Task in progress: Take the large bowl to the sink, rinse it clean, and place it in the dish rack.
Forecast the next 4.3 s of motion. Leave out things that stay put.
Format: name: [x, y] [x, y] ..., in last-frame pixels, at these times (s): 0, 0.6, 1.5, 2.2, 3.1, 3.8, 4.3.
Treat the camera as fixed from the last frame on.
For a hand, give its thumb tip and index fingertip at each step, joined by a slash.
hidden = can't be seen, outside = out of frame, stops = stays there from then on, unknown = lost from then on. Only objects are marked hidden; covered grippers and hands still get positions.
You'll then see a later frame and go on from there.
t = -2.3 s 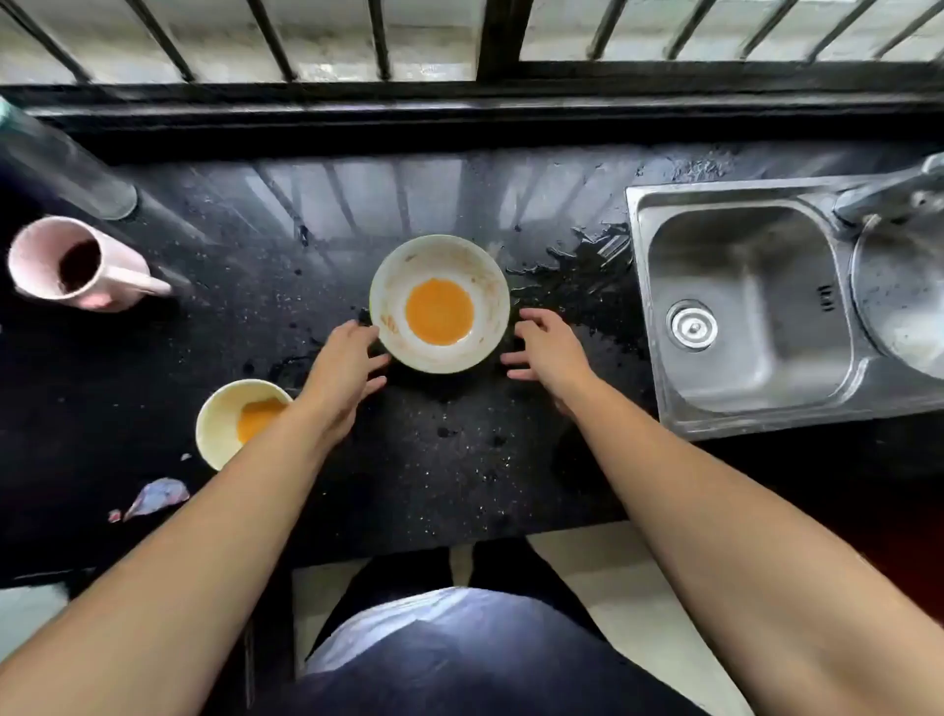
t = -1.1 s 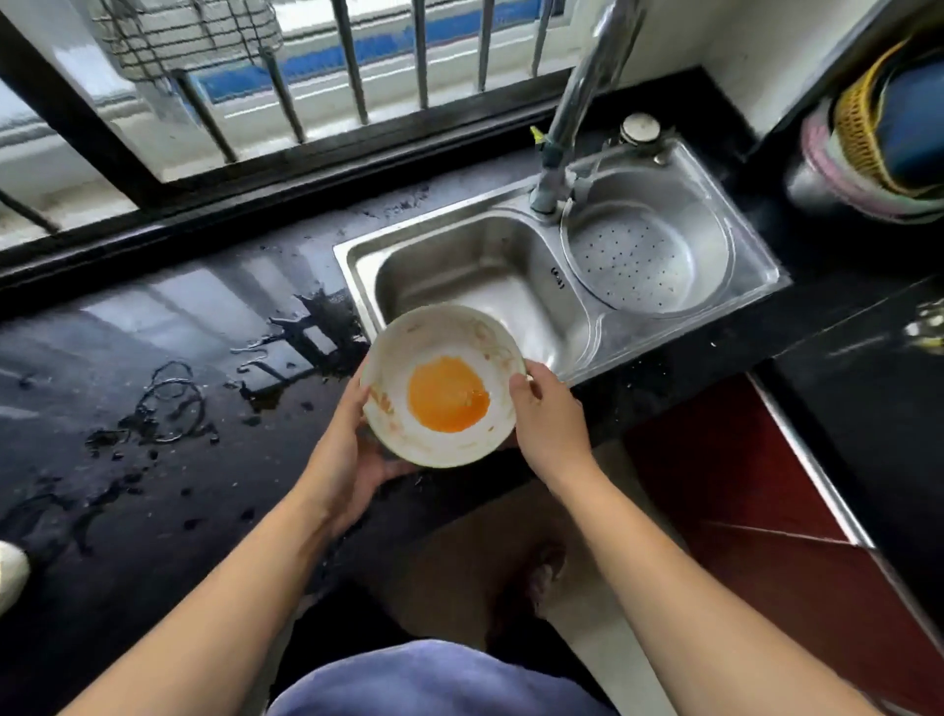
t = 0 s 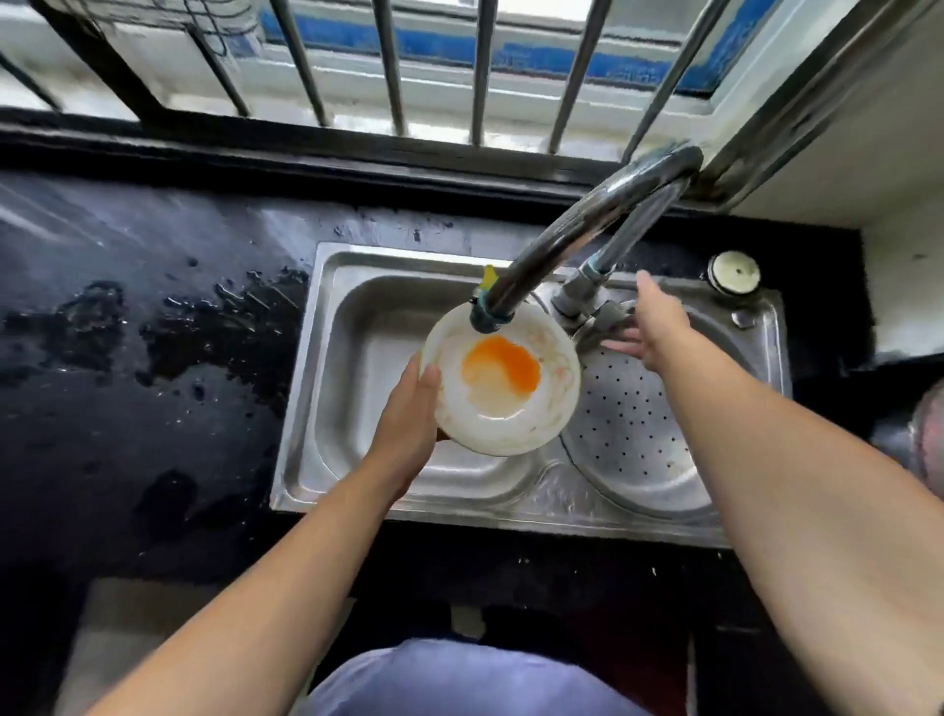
large white bowl: [500, 376] [488, 360] [455, 376] [461, 388] [457, 394] [450, 387] [460, 393]
left hand: [438, 355]/[453, 340] [422, 356]/[439, 342] [391, 378]/[403, 362] [404, 392]/[410, 373] [402, 414]/[402, 385] [397, 407]/[400, 380] [407, 405]/[411, 380]
right hand: [637, 276]/[631, 298] [632, 289]/[641, 294] [546, 374]/[532, 363] [476, 403]/[466, 379] [452, 423]/[469, 419] [439, 441]/[443, 440] [458, 417]/[475, 407]

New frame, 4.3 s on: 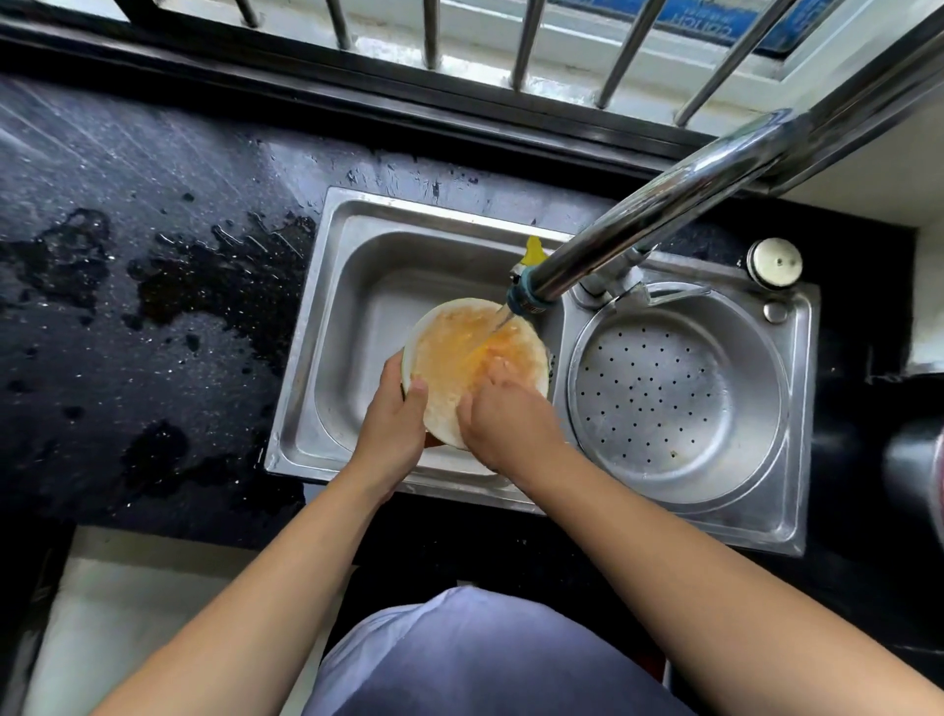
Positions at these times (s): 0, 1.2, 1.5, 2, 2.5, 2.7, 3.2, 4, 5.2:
large white bowl: [474, 369] [463, 361] [459, 367] [457, 363] [448, 362] [452, 368] [457, 343] [463, 372] [657, 400]
left hand: [416, 378]/[422, 351] [411, 384]/[416, 349] [408, 389]/[412, 350] [405, 393]/[402, 357] [404, 397]/[394, 357] [412, 401]/[403, 368] [437, 371]/[465, 368] [423, 388]/[431, 321] [620, 387]/[610, 383]
right hand: [470, 395]/[487, 385] [424, 390]/[421, 365] [458, 404]/[462, 394] [428, 410]/[405, 385] [435, 419]/[441, 442] [505, 419]/[507, 436] [504, 404]/[499, 350] [654, 291]/[661, 283] [703, 436]/[698, 434]

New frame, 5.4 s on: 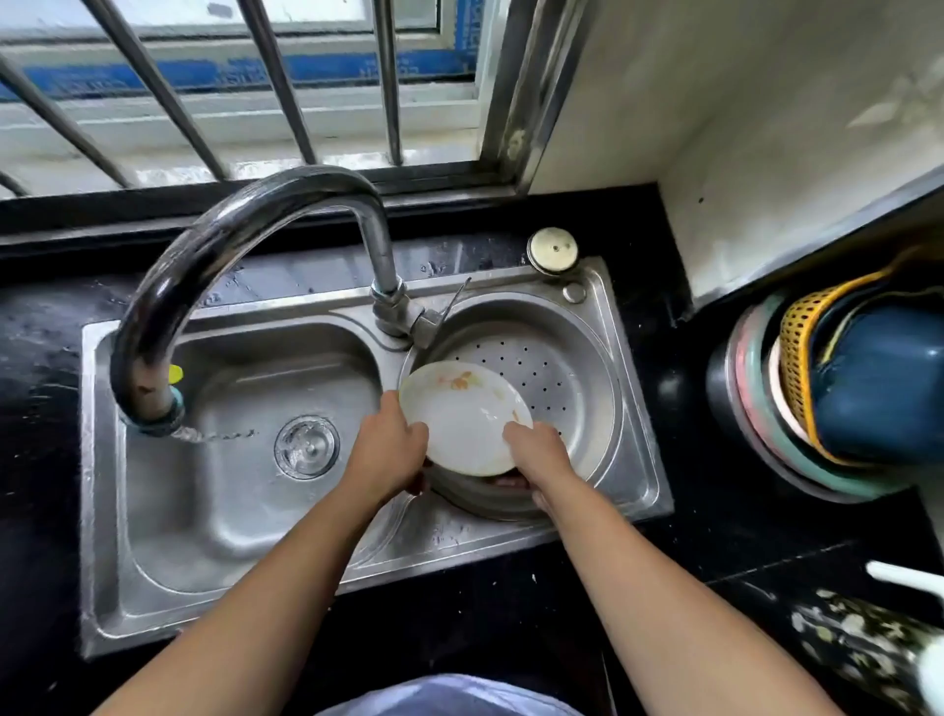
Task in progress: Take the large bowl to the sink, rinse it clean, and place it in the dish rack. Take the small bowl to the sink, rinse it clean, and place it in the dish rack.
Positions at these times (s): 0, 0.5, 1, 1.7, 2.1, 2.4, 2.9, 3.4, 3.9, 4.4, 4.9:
left hand: [410, 422]/[401, 406] [429, 398]/[423, 415] [427, 418]/[417, 428] [421, 433]/[428, 413] [297, 593]/[311, 565] outside outside outside outside outside outside
right hand: [506, 435]/[502, 434] [485, 469]/[472, 461] [465, 478]/[463, 485] [485, 474]/[477, 488] [374, 569]/[372, 590] [237, 709]/outside outside outside outside outside outside

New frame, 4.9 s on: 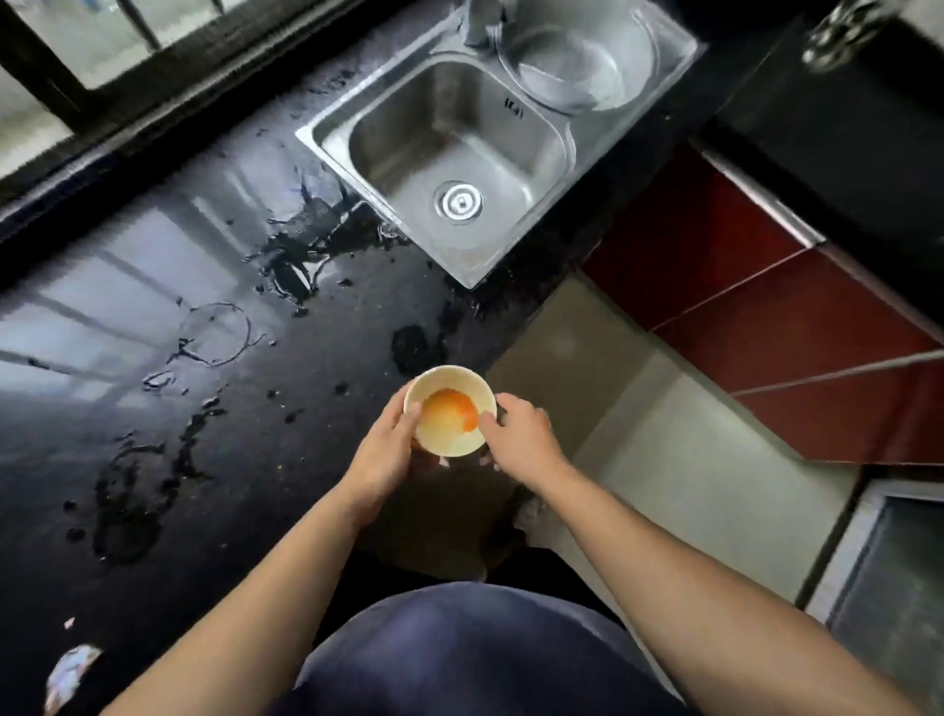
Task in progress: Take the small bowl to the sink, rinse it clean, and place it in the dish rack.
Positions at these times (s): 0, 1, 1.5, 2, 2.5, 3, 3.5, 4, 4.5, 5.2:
small cream bowl: [450, 412] [556, 136] [502, 88] [483, 69] [490, 81] [486, 84] [483, 91] [483, 112] [478, 109] [475, 104]
left hand: [421, 396]/[435, 376] [528, 131]/[525, 127] [486, 95]/[482, 87] [468, 81]/[463, 78] [477, 96]/[472, 89] [480, 109]/[467, 110] [486, 112]/[461, 95] [480, 140]/[460, 140] [466, 120]/[470, 140] [449, 122]/[463, 133]
right hand: [485, 411]/[482, 414] [587, 101]/[576, 130] outside outside [513, 57]/[493, 67] [510, 53]/[493, 62] [529, 110]/[499, 123] [520, 89]/[484, 83] [512, 101]/[489, 93] [494, 74]/[503, 100]

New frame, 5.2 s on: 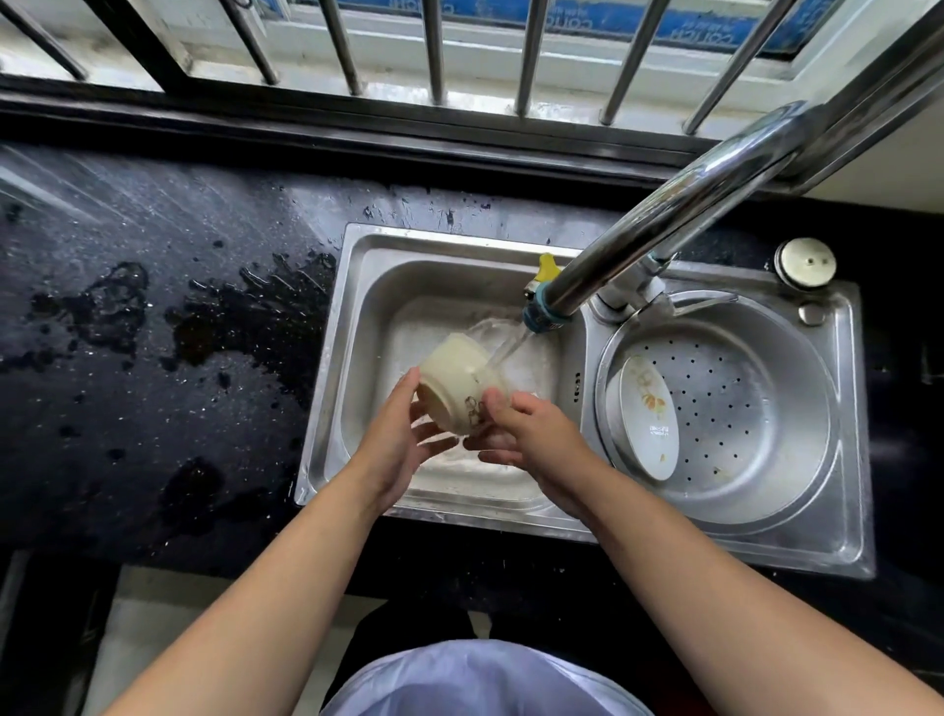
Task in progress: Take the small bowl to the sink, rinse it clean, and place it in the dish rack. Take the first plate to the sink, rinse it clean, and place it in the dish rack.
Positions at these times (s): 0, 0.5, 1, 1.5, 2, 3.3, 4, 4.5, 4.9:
small cream bowl: [459, 382] [466, 389] [467, 392] [568, 428] [712, 408] [679, 331] [676, 344] stops
left hand: [416, 371]/[447, 382] [439, 362]/[456, 361] [489, 409]/[445, 347] [564, 465]/[567, 439] [663, 378]/[682, 379] [685, 347]/[680, 343] [696, 459]/[703, 443] [614, 682]/[612, 704] outside
right hand: [482, 388]/[475, 413] [509, 384]/[473, 428] [705, 281]/[710, 275] [617, 381]/[597, 363] [765, 366]/[722, 370] [694, 323]/[674, 327] [752, 444]/[737, 441] outside outside

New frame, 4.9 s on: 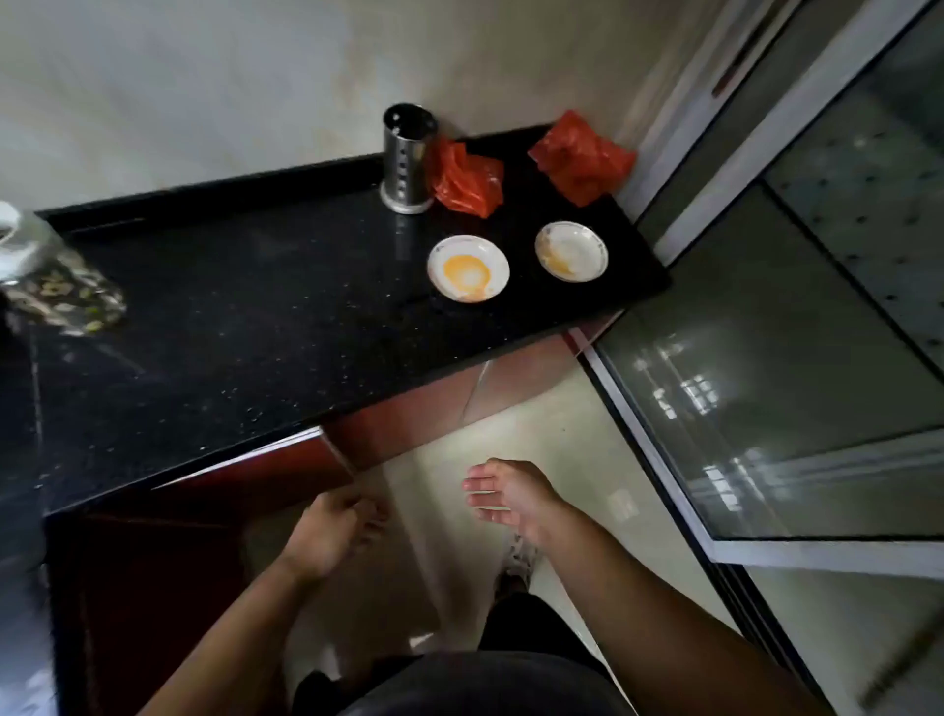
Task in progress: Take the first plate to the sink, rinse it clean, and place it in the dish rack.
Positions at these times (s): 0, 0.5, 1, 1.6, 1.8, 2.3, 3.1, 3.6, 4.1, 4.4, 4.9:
white plate with bear design: [571, 251] [571, 251] [571, 251] [586, 255] [583, 276] [559, 470] outside outside outside outside outside
left hand: [365, 508]/[383, 513] [585, 352]/[598, 357] [550, 278]/[555, 284] [584, 281]/[575, 278] [593, 313]/[587, 309] [604, 524]/[589, 523] outside outside outside outside outside
right hand: [479, 471]/[466, 478] [672, 358]/[660, 362] [633, 251]/[623, 248] [604, 234]/[596, 235] [589, 248]/[585, 249] [535, 420]/[532, 419] outside outside outside outside outside

